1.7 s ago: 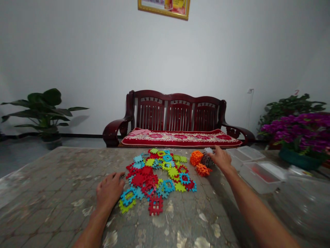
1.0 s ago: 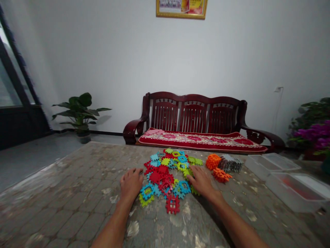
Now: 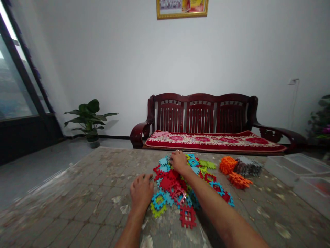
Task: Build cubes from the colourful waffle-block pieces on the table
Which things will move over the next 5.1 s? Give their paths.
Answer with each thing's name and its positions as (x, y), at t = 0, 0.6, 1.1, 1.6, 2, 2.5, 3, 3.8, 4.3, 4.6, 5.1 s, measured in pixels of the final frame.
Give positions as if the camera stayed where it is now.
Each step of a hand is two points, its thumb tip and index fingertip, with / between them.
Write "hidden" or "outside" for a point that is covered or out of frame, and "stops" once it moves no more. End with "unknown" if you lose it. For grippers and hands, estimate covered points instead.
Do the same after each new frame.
pile of colourful waffle blocks: (174, 186) (174, 186) (174, 186) (174, 186) (174, 186) (174, 186) (194, 186) (196, 179) (206, 177) (198, 179) (205, 184)
grey waffle piece: (177, 154) (203, 173) (201, 170) (247, 155) (255, 159) (252, 160) hidden hidden hidden hidden hidden
left hand: (149, 183)/(151, 176) (149, 182)/(151, 175) (149, 182)/(151, 175) (149, 180)/(151, 175) (149, 179)/(150, 175) (149, 180)/(150, 175) (162, 164)/(162, 160) (183, 156)/(182, 158) (185, 151)/(184, 158) (200, 159)/(198, 157) (189, 156)/(186, 162)
right hand: (171, 160)/(171, 159) (209, 177)/(200, 170) (201, 175)/(202, 168) (244, 158)/(248, 150) (255, 161)/(260, 155) (258, 159)/(254, 154) (213, 197)/(207, 184) (209, 194)/(205, 182) (211, 192)/(205, 184) (210, 192)/(206, 181) (208, 193)/(205, 181)

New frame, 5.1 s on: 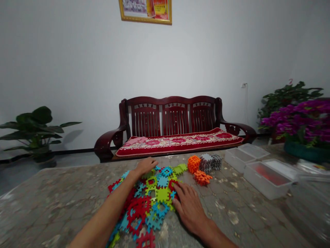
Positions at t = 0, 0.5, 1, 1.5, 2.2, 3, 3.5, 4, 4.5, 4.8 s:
pile of colourful waffle blocks: (151, 197) (136, 193) (147, 199) (143, 202) (144, 198) (141, 194) (143, 198) (145, 195) (145, 196) (144, 198)
blue waffle frame piece: hidden hidden hidden (179, 195) (173, 189) hidden hidden (187, 212) stops
left hand: (157, 162)/(155, 169) (187, 174)/(185, 165) (168, 174)/(172, 169) (135, 186)/(137, 181) outside/(134, 208) (144, 226)/(143, 229) (132, 192)/(133, 195) (123, 221)/(118, 198) (123, 215)/(125, 197) (97, 199)/(92, 193)
right hand: (174, 199)/(172, 186) (174, 199)/(172, 187) (174, 198)/(172, 186) (177, 198)/(178, 182) (170, 194)/(167, 182) (169, 198)/(162, 184) (165, 191)/(163, 180) (176, 193)/(174, 179) (175, 194)/(170, 186) (179, 191)/(175, 182)

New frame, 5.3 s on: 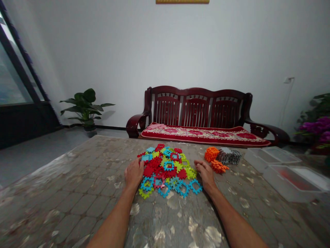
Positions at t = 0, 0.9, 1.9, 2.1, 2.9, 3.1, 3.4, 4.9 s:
short stack of orange waffle pieces: (219, 167) (219, 167) (217, 165) (217, 165) (199, 157) stops
right hand: (196, 164)/(195, 162) (194, 165)/(193, 162) (213, 168)/(224, 159) (213, 168)/(223, 160) (197, 161)/(204, 152) (204, 165)/(205, 157) (211, 169)/(210, 166) (219, 165)/(218, 163)

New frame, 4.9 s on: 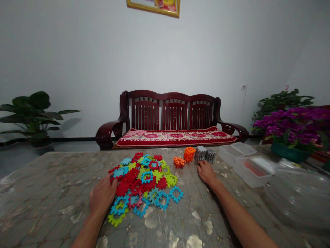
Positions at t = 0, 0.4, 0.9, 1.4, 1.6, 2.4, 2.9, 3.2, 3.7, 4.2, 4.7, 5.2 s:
green waffle frame piece: hidden hidden hidden hidden hidden (174, 175) (184, 172) (197, 173) (195, 170) (191, 168) stops
green waffle frame piece: hidden hidden hidden hidden (166, 170) (166, 170) (166, 170) (166, 170) (166, 170) (166, 170) (166, 170) (175, 171)
right hand: (199, 166)/(198, 164) (206, 168)/(204, 167) (209, 165)/(207, 163) (200, 173)/(196, 170) (183, 177)/(179, 174) (175, 174)/(173, 172) (185, 171)/(182, 169) (204, 177)/(199, 168) (194, 173)/(195, 167) (191, 171)/(190, 168) (172, 173)/(166, 172) (179, 169)/(178, 173)

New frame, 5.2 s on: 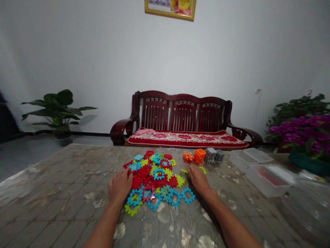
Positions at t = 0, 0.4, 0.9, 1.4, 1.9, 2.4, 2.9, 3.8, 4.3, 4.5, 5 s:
green waffle frame piece: (185, 172) (187, 174) (190, 170) (189, 173) (201, 167) (200, 168) (202, 169) (202, 169) hidden hidden hidden
solid green waffle piece: (180, 180) (180, 180) (180, 180) (180, 180) (180, 180) (180, 180) (180, 179) (184, 173) (196, 165) (201, 166) (200, 168)
right hand: (189, 170)/(187, 173) (185, 176)/(183, 170) (191, 169)/(187, 165) (188, 178)/(188, 167) (200, 169)/(202, 162) (201, 171)/(201, 166) (181, 184)/(178, 171) (185, 177)/(184, 167) (194, 168)/(197, 162) (201, 167)/(206, 163) (198, 170)/(205, 163)

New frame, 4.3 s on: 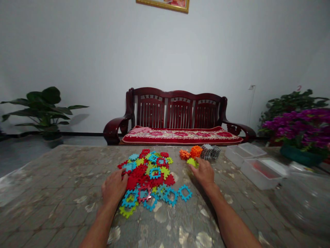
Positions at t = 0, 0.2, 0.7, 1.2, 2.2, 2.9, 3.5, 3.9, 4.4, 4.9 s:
solid green waffle piece: (192, 163) (198, 163) (197, 165) (199, 165) (199, 165) (199, 165) hidden hidden hidden hidden
solid green waffle piece: hidden hidden (166, 172) (166, 172) (180, 168) (198, 163) stops
solid green waffle piece: hidden hidden hidden hidden (165, 172) (165, 172) (165, 172) (166, 171) (183, 169) (184, 169)
right hand: (191, 165)/(193, 159) (197, 164)/(202, 159) (195, 167)/(201, 160) (186, 167)/(183, 161) (180, 171)/(182, 164) (199, 166)/(202, 160) (172, 173)/(170, 166) (169, 172)/(167, 164) (188, 165)/(185, 158) (184, 173)/(185, 163)

